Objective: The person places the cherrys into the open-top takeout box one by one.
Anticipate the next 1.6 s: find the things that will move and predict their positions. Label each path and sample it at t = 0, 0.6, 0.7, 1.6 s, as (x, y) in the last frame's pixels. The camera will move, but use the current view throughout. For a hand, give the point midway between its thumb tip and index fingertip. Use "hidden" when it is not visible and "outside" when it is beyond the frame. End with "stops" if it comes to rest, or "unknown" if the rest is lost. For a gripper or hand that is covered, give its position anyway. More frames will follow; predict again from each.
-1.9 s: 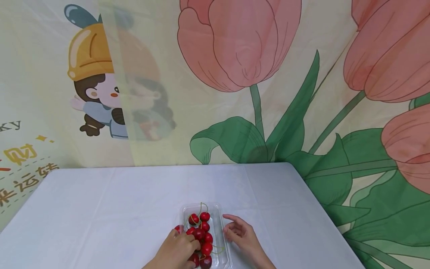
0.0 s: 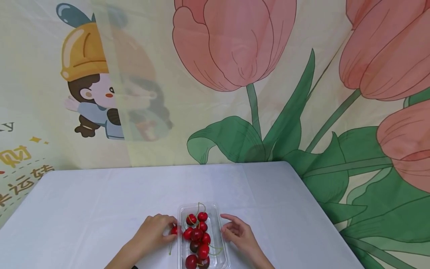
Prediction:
red cherry: (174, 230) (166, 225) (165, 222) (208, 223)
left hand: (176, 234) (165, 229) (165, 225) (208, 225)

